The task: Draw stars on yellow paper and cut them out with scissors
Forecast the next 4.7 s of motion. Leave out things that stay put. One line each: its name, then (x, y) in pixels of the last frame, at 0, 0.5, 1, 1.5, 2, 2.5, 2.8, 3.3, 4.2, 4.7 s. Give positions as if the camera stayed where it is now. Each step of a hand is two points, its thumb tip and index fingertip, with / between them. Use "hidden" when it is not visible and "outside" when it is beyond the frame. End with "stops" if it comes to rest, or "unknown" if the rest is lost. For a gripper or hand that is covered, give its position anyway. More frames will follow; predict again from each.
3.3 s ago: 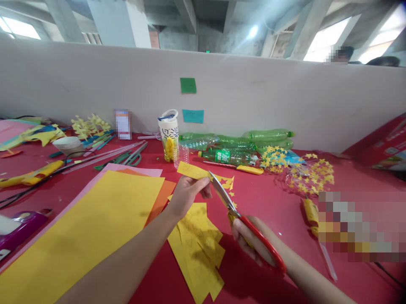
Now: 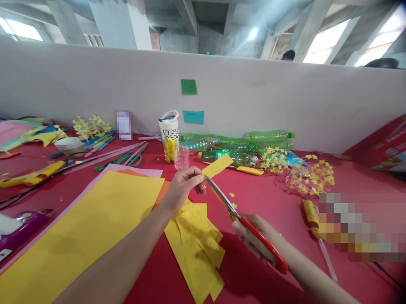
yellow paper strip with star cutouts: (218, 165) (212, 161) (209, 161) (208, 161) (209, 161) (220, 167) (222, 174) (224, 174) (221, 187) (220, 189)
left hand: (204, 176)/(204, 184) (207, 180)/(206, 188) (207, 181)/(206, 190) (209, 180)/(208, 189) (207, 180)/(206, 188) (204, 176)/(205, 182) (203, 177)/(203, 184) (207, 179)/(209, 190) (204, 178)/(203, 188) (203, 178)/(203, 188)

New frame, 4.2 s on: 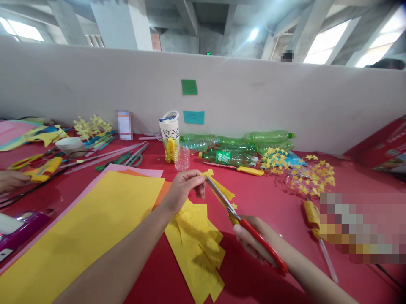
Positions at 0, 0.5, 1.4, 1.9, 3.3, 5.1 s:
red-handled scissors: (239, 218) (239, 218) (239, 219) (239, 219) (239, 219) (264, 198)
yellow paper strip with star cutouts: (221, 187) (221, 189) (218, 191) (224, 184) (221, 179) (234, 208)
left hand: (204, 178)/(203, 189) (204, 178)/(204, 188) (201, 176)/(203, 188) (203, 178)/(203, 191) (205, 181)/(206, 195) (240, 212)/(236, 219)
right hand: (232, 225)/(242, 241) (231, 225)/(243, 243) (231, 225)/(244, 242) (232, 224)/(244, 242) (229, 226)/(242, 242) (241, 207)/(248, 208)

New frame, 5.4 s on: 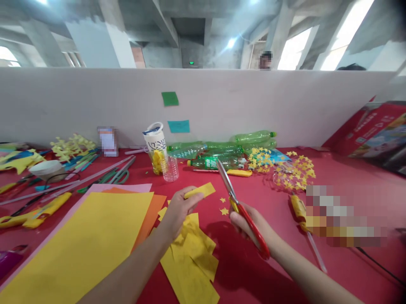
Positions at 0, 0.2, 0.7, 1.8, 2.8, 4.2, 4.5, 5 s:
red-handled scissors: (238, 205) (232, 214) (231, 218) stops
yellow paper strip with star cutouts: (201, 192) (192, 185) (198, 192) (198, 191) (199, 193) (201, 204) (201, 205) (197, 203)
left hand: (203, 193)/(197, 202) (195, 187)/(192, 196) (202, 195)/(203, 200) (199, 192)/(201, 199) (199, 192)/(198, 201) (202, 197)/(204, 206) (202, 198)/(203, 207) (199, 196)/(196, 207)
right hand: (228, 214)/(237, 223) (223, 225)/(235, 229) (224, 226)/(237, 240) (224, 232)/(236, 247) (223, 233)/(237, 245) (222, 228)/(229, 246) (222, 227)/(230, 243) (223, 225)/(233, 242)

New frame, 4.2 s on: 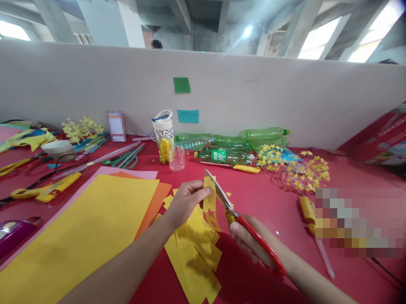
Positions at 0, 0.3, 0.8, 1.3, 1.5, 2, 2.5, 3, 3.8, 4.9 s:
yellow paper strip with star cutouts: (210, 196) (210, 196) (206, 194) (207, 179) (203, 182) (188, 180) (189, 180) (190, 178) (190, 178) (191, 171)
left hand: (210, 188)/(212, 197) (211, 189)/(212, 199) (208, 187)/(204, 198) (210, 185)/(212, 195) (219, 189)/(224, 209) (203, 180)/(203, 199) (204, 181)/(205, 196) (204, 180)/(210, 192) (204, 180)/(208, 192) (201, 179)/(198, 192)
right hand: (230, 221)/(235, 240) (230, 221)/(236, 237) (230, 219)/(239, 237) (230, 211)/(238, 230) (230, 213)/(237, 232) (226, 221)/(235, 241) (230, 221)/(235, 241) (229, 218)/(236, 238) (231, 219)/(235, 239) (231, 220)/(240, 238)

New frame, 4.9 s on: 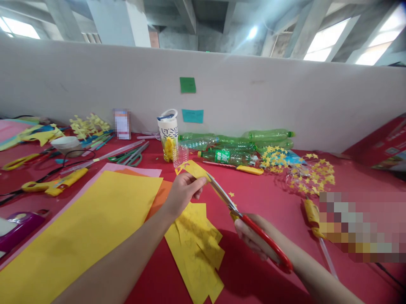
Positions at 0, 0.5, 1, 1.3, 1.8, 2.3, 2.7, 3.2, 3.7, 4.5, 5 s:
yellow paper strip with star cutouts: (196, 170) (196, 169) (196, 169) (196, 169) (192, 175) (189, 183) (189, 182) (189, 182) (190, 180) (206, 163) (208, 165)
left hand: (206, 178)/(202, 190) (205, 178)/(201, 188) (206, 178)/(200, 188) (205, 178)/(200, 188) (205, 178)/(202, 194) (208, 180)/(207, 198) (207, 180)/(206, 197) (208, 181)/(207, 197) (206, 181)/(206, 195) (204, 175)/(205, 185) (204, 177)/(204, 187)

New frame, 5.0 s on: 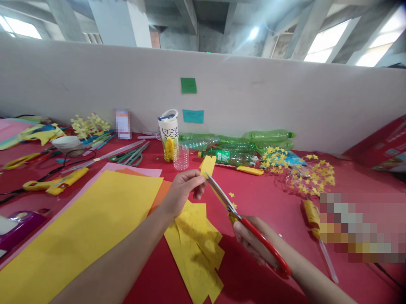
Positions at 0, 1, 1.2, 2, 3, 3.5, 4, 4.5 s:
yellow paper strip with star cutouts: (208, 165) (208, 169) (201, 167) (202, 168) (211, 167) (214, 168) (221, 178) (221, 180)

